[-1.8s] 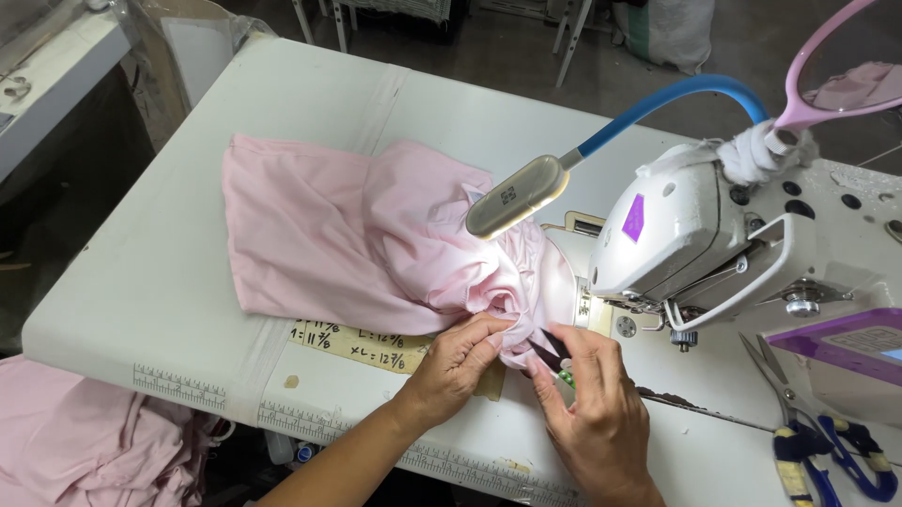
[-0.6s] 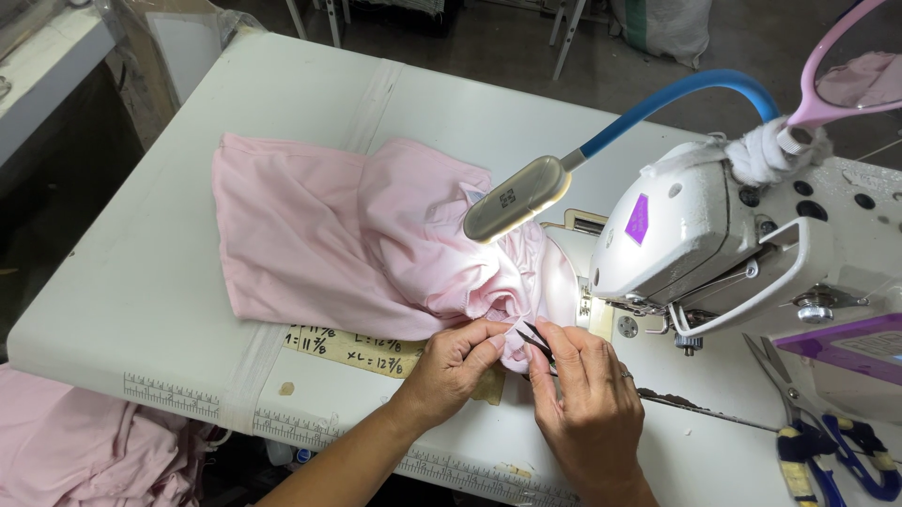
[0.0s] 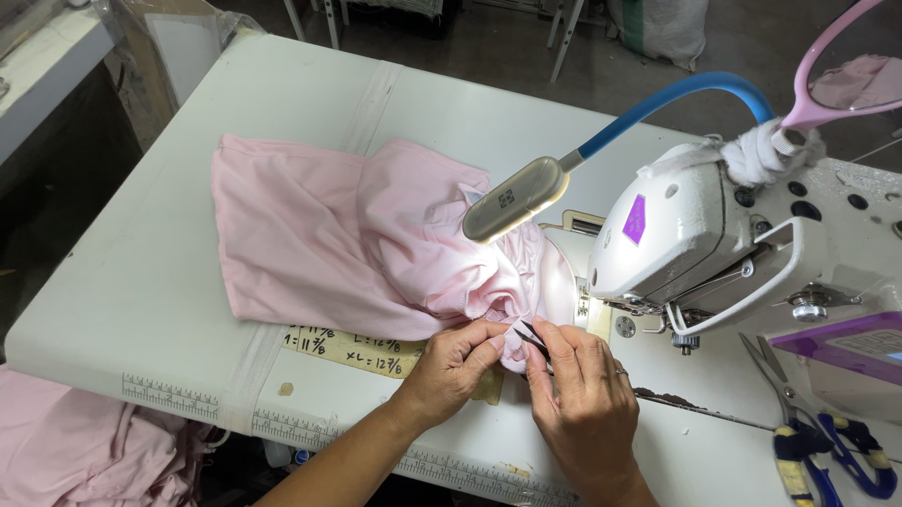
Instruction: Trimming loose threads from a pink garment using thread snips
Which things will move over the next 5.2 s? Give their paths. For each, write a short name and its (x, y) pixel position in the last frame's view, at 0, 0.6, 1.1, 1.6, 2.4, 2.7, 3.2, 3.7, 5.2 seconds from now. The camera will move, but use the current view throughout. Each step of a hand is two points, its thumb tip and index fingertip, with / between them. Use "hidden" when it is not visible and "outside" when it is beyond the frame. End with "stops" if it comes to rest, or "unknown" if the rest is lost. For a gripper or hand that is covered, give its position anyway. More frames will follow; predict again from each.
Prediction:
green-handled thread snips: (544, 352) (551, 361) (556, 361) (550, 371) (551, 399) (559, 405) (560, 406) (555, 407) (575, 393)
left hand: (501, 342)/(520, 337) (508, 348)/(521, 350) (515, 359)/(523, 350) (506, 366)/(516, 364) (522, 373)/(531, 358) (522, 370)/(522, 359) (524, 372)/(524, 361) (523, 372)/(525, 363) (499, 373)/(498, 365)
right hand: (535, 342)/(540, 319) (531, 347)/(542, 323) (530, 355)/(530, 331) (529, 380)/(531, 354) (556, 374)/(528, 352) (556, 378)/(541, 355) (546, 379)/(539, 359) (548, 380)/(535, 355) (534, 383)/(527, 352)

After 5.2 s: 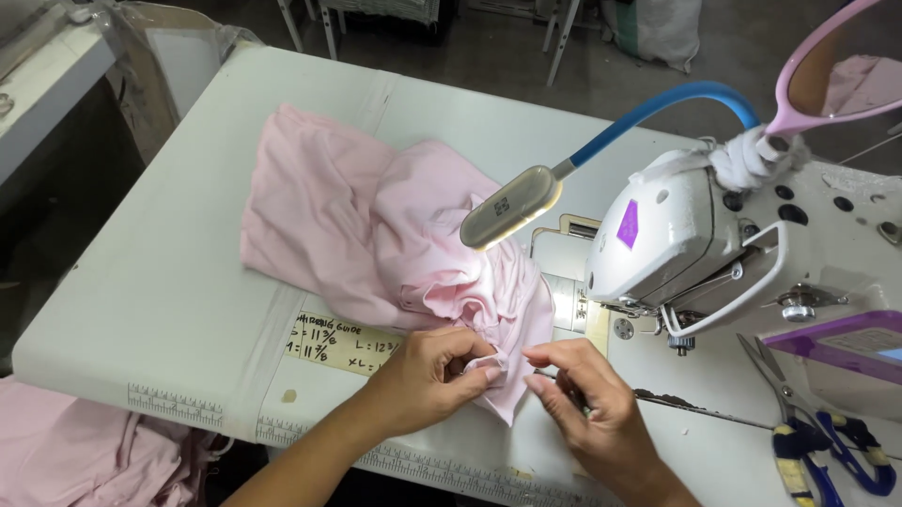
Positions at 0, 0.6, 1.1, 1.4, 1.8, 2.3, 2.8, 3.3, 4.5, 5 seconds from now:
pink garment: (402, 246) (402, 254) (408, 269) (407, 264) (409, 267) (409, 264) (406, 266) (409, 266) (419, 272) (416, 271)
green-handled thread snips: (572, 393) (549, 416) (512, 467) (552, 443) (567, 420) (546, 427) (552, 428) (505, 457) (583, 436) (549, 446)
left hand: (497, 375)/(496, 367) (501, 393)/(499, 384) (477, 425)/(472, 434) (482, 381)/(475, 391) (507, 406)/(512, 398) (507, 410)/(497, 411) (495, 412)/(502, 413) (479, 404)/(467, 408) (510, 423)/(520, 412) (517, 423)/(513, 416)
right hand: (532, 385)/(524, 354) (533, 394)/(524, 376) (517, 450)/(486, 424) (528, 426)/(521, 413) (524, 410)/(512, 386) (573, 418)/(524, 397) (529, 414)/(518, 399) (494, 436)/(473, 399) (556, 418)/(545, 417) (568, 446)/(536, 409)

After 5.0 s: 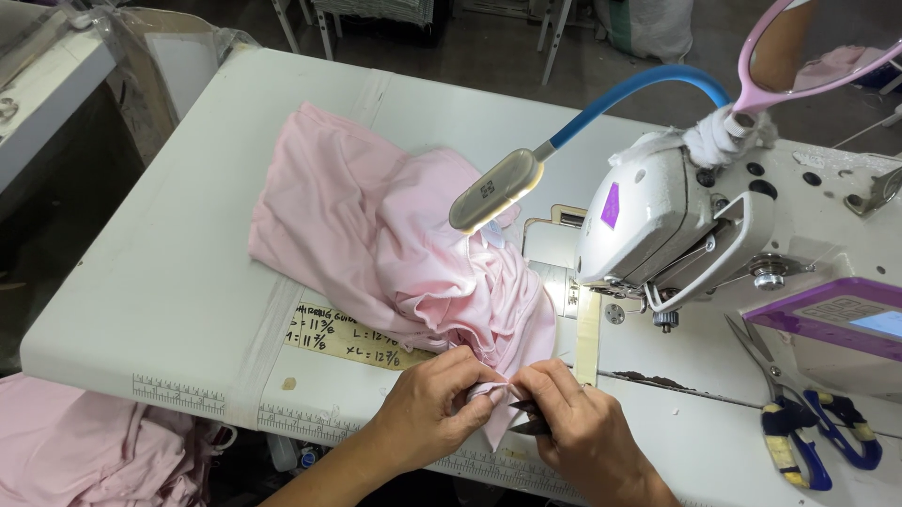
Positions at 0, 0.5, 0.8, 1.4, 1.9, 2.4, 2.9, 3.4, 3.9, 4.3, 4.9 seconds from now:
green-handled thread snips: (534, 418) (529, 425) (558, 410) (581, 416) (566, 378) (553, 363) (543, 364) (539, 364) (537, 363) (536, 361) (548, 372)
left hand: (501, 394)/(498, 389) (494, 392)/(493, 392) (491, 393)/(501, 393) (521, 393)/(509, 389) (506, 394)/(499, 402) (511, 362)/(515, 350) stops
right hand: (553, 418)/(521, 382) (532, 412)/(510, 380) (529, 393)/(517, 379) (539, 416)/(534, 383) (530, 377)/(527, 379) (533, 368)/(546, 328) (536, 363)/(543, 333) (535, 364)/(540, 334) (534, 361)/(540, 333) (532, 359)/(537, 332) (527, 371)/(535, 332)

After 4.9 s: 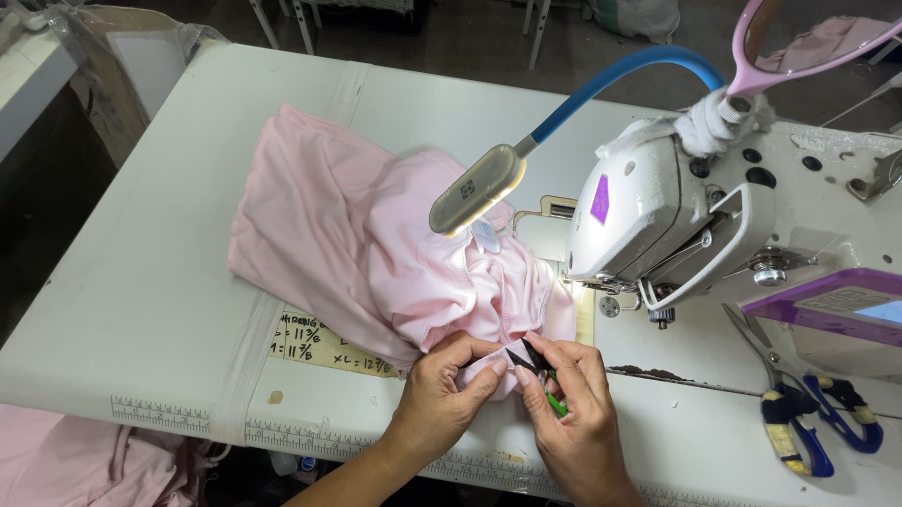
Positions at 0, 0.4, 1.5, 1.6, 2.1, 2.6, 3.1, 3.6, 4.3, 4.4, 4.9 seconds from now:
pink garment: (393, 251) (396, 252) (395, 254) (397, 258) (399, 257) (398, 256) (399, 251) (401, 252) (407, 262) stops
green-handled thread snips: (544, 377) (543, 373) (598, 359) (559, 403) (539, 397) (547, 398) (506, 445) (584, 414) (564, 427) (559, 426) (556, 425)
left hand: (502, 366)/(508, 356) (502, 365)/(508, 360) (498, 370)/(500, 367) (500, 375)/(504, 371) (500, 375)/(513, 381) (500, 382)/(504, 388) (480, 402)/(469, 400) (496, 388)/(496, 389) (511, 409)/(519, 403) stops
right hand: (523, 377)/(530, 337) (523, 373)/(523, 335) (589, 374)/(580, 331) (524, 411)/(523, 357) (543, 401)/(517, 368) (527, 382)/(511, 376) (516, 431)/(474, 400) (544, 413)/(534, 386) (540, 428)/(546, 407) stops

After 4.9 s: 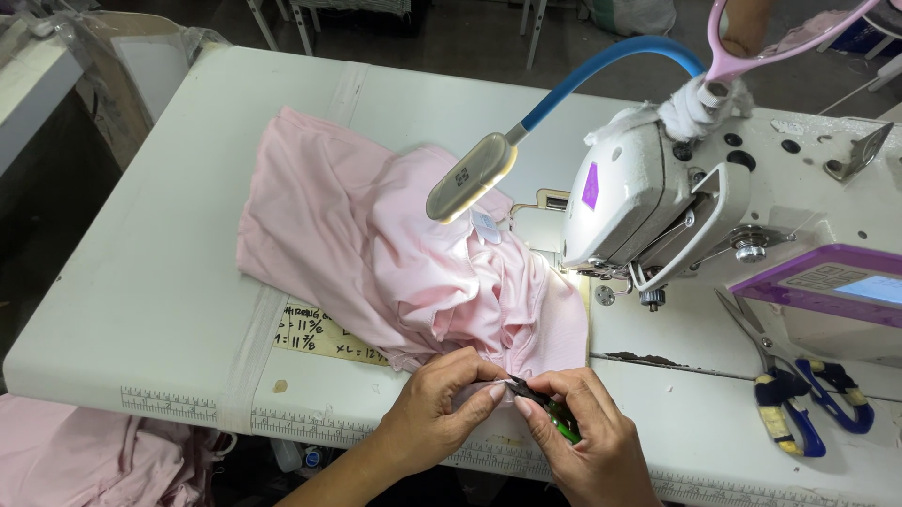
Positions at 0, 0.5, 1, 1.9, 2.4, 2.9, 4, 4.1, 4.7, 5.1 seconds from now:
green-handled thread snips: (545, 406) (546, 405) (559, 402) (562, 394) (562, 393) (565, 387) (526, 341) (523, 341) (522, 339) (536, 346)
left hand: (501, 389)/(507, 384) (500, 387)/(506, 384) (506, 391)/(503, 390) (511, 381)/(505, 385) (495, 386)/(496, 387) (514, 399)/(504, 391) (492, 339)/(497, 327) stops
right hand: (525, 405)/(529, 390) (525, 402)/(530, 391) (520, 394)/(516, 391) (524, 381)/(528, 381) (529, 378)/(537, 390) (532, 374)/(532, 382) (520, 339)/(527, 309) (517, 337)/(521, 309) (518, 337)/(520, 310) (515, 350)/(520, 312)

